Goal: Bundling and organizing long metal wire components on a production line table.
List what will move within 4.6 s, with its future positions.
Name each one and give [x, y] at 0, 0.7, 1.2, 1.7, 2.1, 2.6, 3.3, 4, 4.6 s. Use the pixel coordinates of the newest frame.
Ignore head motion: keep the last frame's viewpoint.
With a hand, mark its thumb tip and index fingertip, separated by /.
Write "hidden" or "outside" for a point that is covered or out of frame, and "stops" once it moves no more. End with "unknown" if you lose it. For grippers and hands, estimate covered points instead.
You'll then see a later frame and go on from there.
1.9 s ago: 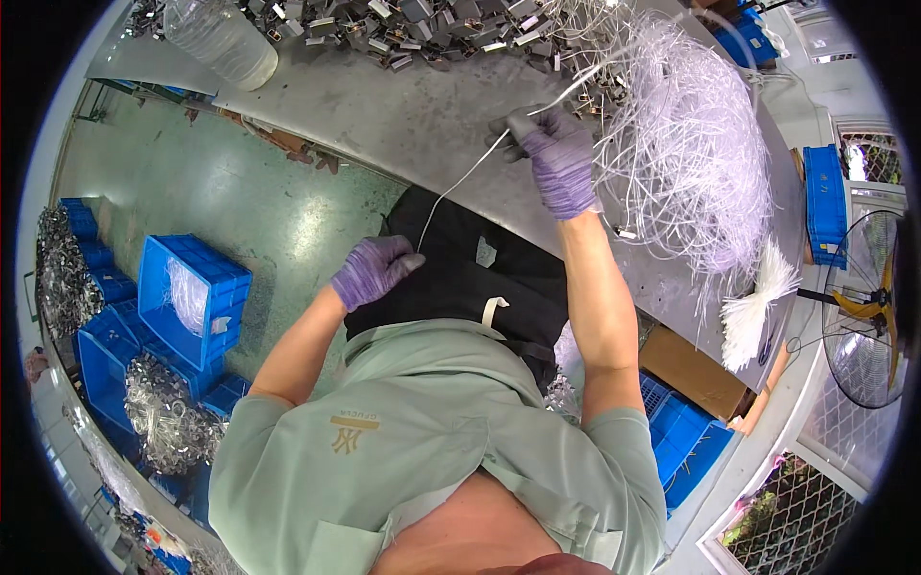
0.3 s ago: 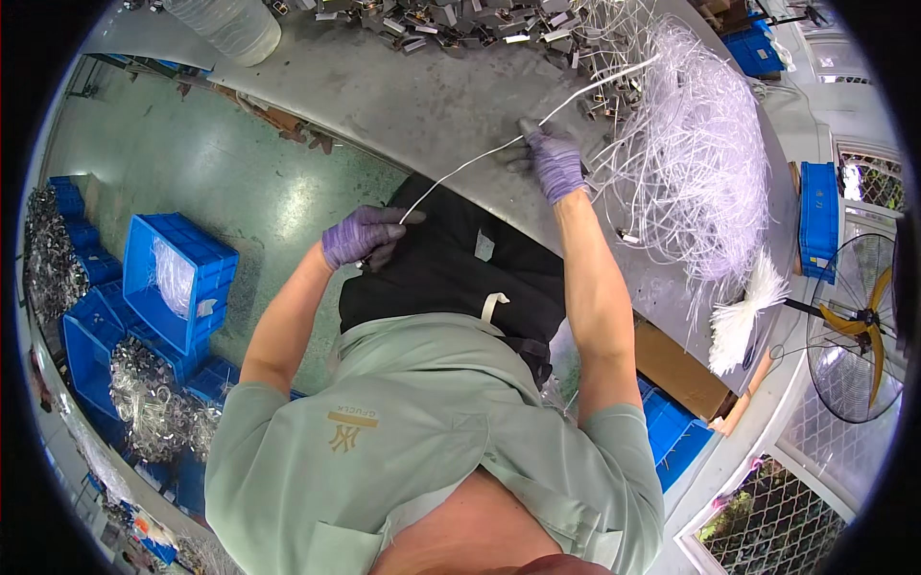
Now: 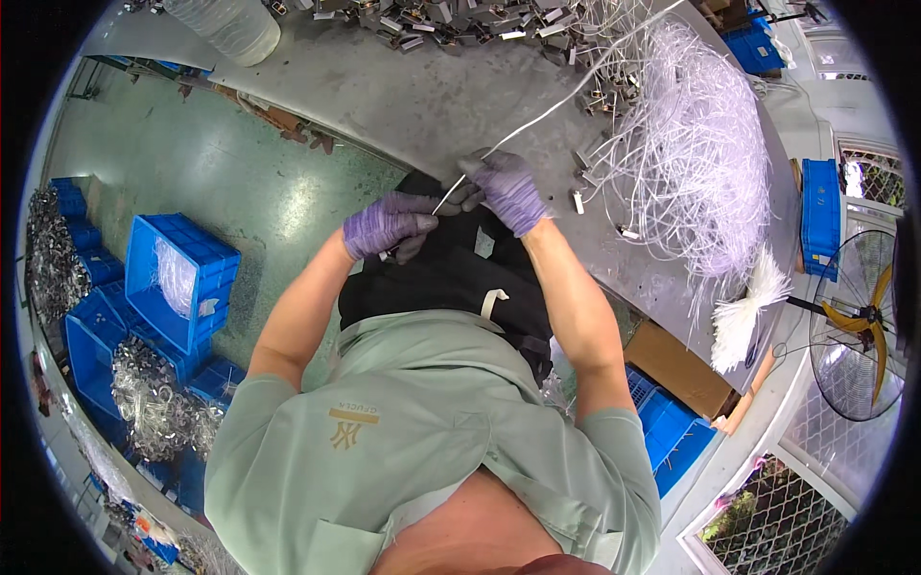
thin white wire with metal clip: [544, 115] [542, 148] hidden hidden hidden hidden hidden hidden hidden
thin white wire with metal clip: hidden hidden hidden hidden hidden [585, 114] [461, 166] [506, 154] [533, 165]
clear plastic strand: hidden hidden hidden [689, 302] [655, 338] [681, 311] [608, 124] hidden hidden
left hand: [432, 222]/[451, 214] [472, 146]/[480, 145] [499, 179]/[508, 159] [489, 175]/[496, 158] [565, 125]/[569, 95] [554, 130]/[547, 117] [302, 256]/[301, 275] [332, 222]/[323, 246] [383, 199]/[377, 223]
right hand: [461, 160]/[457, 162] [486, 167]/[483, 180] [675, 243]/[677, 239] [678, 331]/[679, 339] [616, 375]/[611, 378] [675, 347]/[675, 336] [557, 122]/[550, 113] [550, 137]/[537, 134] [547, 146]/[537, 148]

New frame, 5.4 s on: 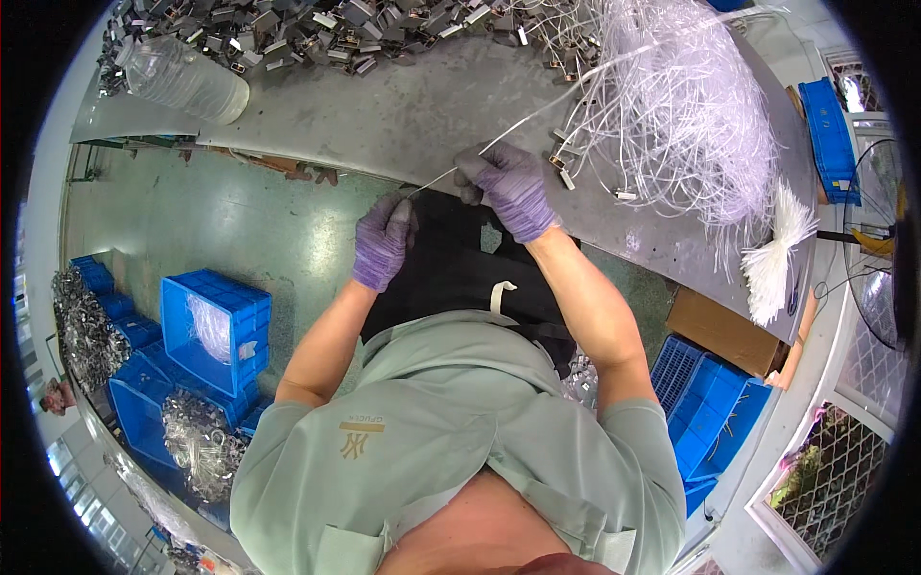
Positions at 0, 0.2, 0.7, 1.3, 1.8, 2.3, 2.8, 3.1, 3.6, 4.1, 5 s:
thin white wire with metal clip: [554, 103] [514, 115] [519, 138] [546, 113] [584, 100] hidden hidden hidden hidden hidden hidden
thin white wire with metal clip: hidden hidden hidden hidden hidden hidden hidden hidden [528, 40] [447, 130] [424, 143]
left hand: [408, 203]/[414, 197] [420, 212]/[427, 204] [429, 220]/[441, 219] [451, 161]/[471, 152] [481, 158]/[473, 129] [453, 173]/[452, 148] [505, 100]/[495, 85] [540, 61]/[543, 40] [509, 96]/[505, 68] [402, 241]/[404, 233] [325, 299]/[327, 278]
right hand: [459, 162]/[461, 171] [477, 147]/[473, 144] [533, 110]/[530, 120] [475, 160]/[475, 172] [584, 119]/[587, 131] [532, 47]/[541, 50] [566, 49]/[564, 55] [599, 131]/[594, 136] [571, 149]/[566, 148] [482, 104]/[477, 97] [574, 45]/[563, 42]

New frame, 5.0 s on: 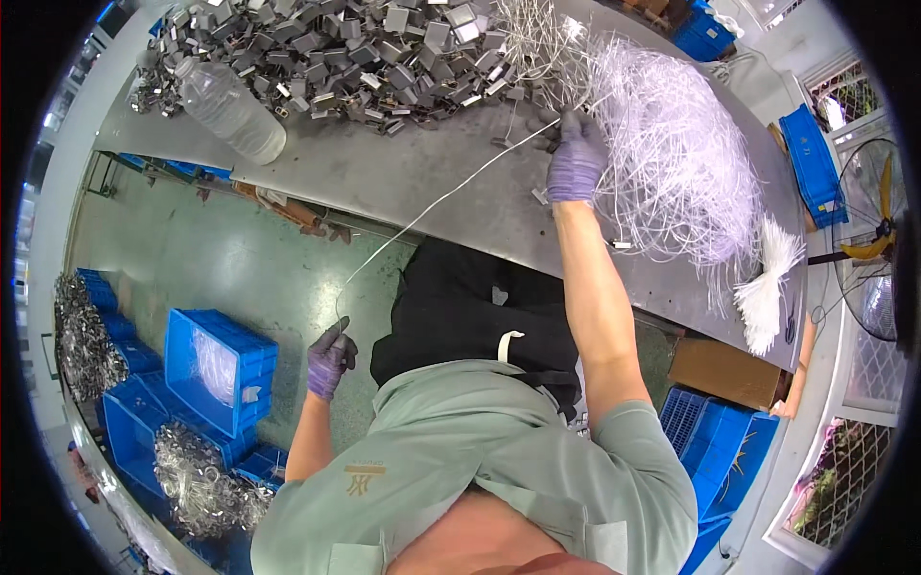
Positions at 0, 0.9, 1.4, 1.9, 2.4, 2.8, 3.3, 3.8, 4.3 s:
thin white wire with metal clip: [446, 197] [490, 199] [486, 204] [495, 205] [491, 190] [496, 219] [533, 200] [567, 164] [563, 144]
left hand: [344, 338]/[346, 320] [375, 322]/[378, 295] [382, 310]/[384, 278] [407, 304]/[411, 273] [418, 306]/[440, 266] [437, 320]/[457, 275] [450, 282]/[467, 256] [450, 228]/[461, 211] [506, 195]/[499, 174]
right hand: [572, 111]/[563, 109] [616, 107]/[604, 103] [523, 162]/[527, 161] [550, 166]/[539, 165] [530, 160]/[522, 161] [525, 172]/[519, 176] [495, 213]/[488, 222] [518, 206]/[515, 189] [544, 170]/[545, 175]

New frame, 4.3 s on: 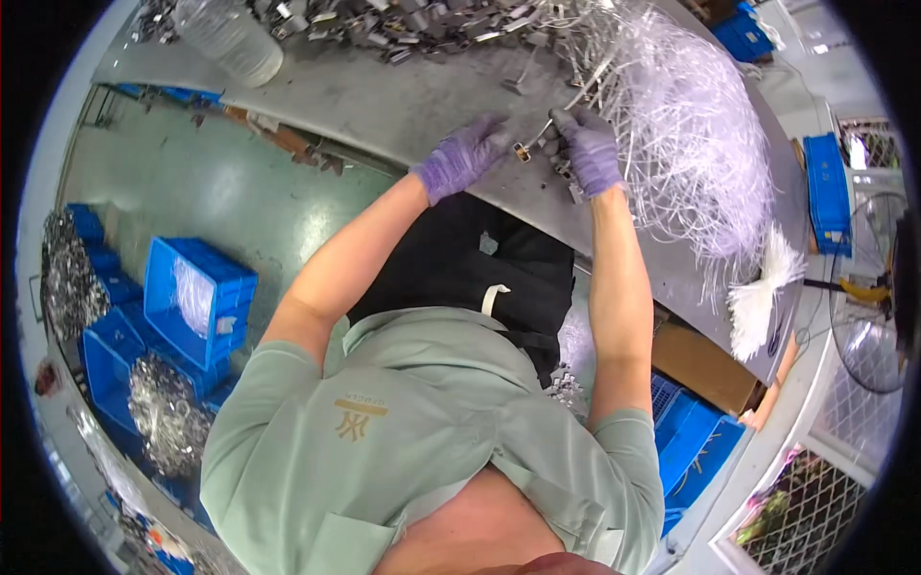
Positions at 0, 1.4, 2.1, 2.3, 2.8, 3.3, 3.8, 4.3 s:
thin white wire with metal clip: [528, 62] [526, 69] [490, 95] [441, 118] [468, 166] [473, 165] [517, 142] [543, 118]
clear plastic strand: hidden [698, 311] [661, 275] [624, 201] [633, 110] [631, 109] [641, 101] [585, 116]
left hand: [508, 138]/[503, 117] [495, 120]/[505, 108] [426, 143]/[425, 137] [349, 208]/[345, 220] [322, 268]/[320, 273] [318, 257]/[316, 262] [366, 218]/[366, 222] [457, 157]/[464, 165]
right hand: [553, 119]/[553, 125] [674, 355]/[677, 353] [589, 275]/[581, 272] [535, 190]/[530, 190] [589, 96]/[581, 93] [589, 102]/[578, 98] [577, 108]/[561, 106] [510, 135]/[505, 146]

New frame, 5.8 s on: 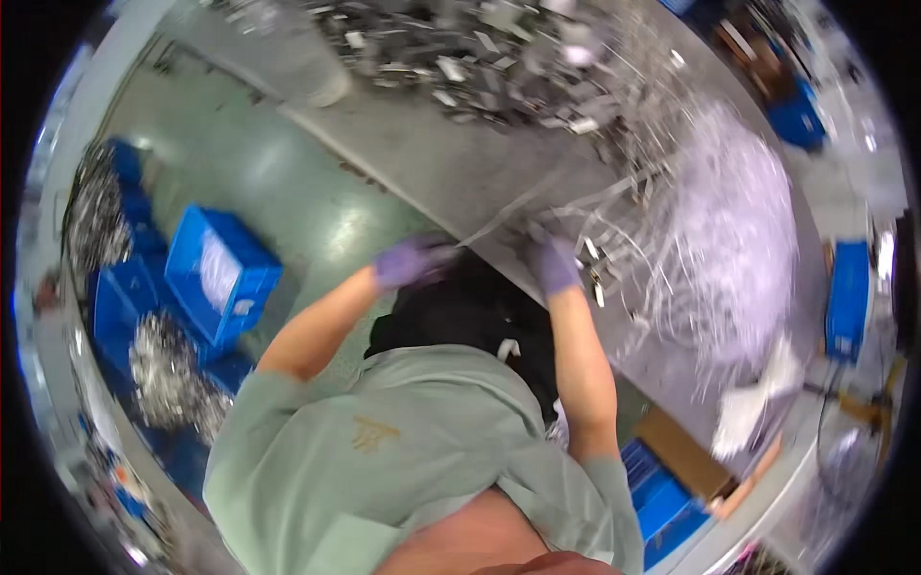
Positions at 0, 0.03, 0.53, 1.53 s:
thin white wire with metal clip: [507, 211] [516, 213] [515, 232] [557, 237]
clear plastic strand: [597, 197] [608, 201] [665, 185] [678, 186]
left hand: [469, 251]/[465, 260] [445, 262]/[442, 280] [363, 305]/[347, 317] [437, 261]/[424, 275]
right hand: [537, 238]/[537, 224] [526, 233]/[529, 218] [616, 193]/[612, 184] [615, 211]/[607, 215]

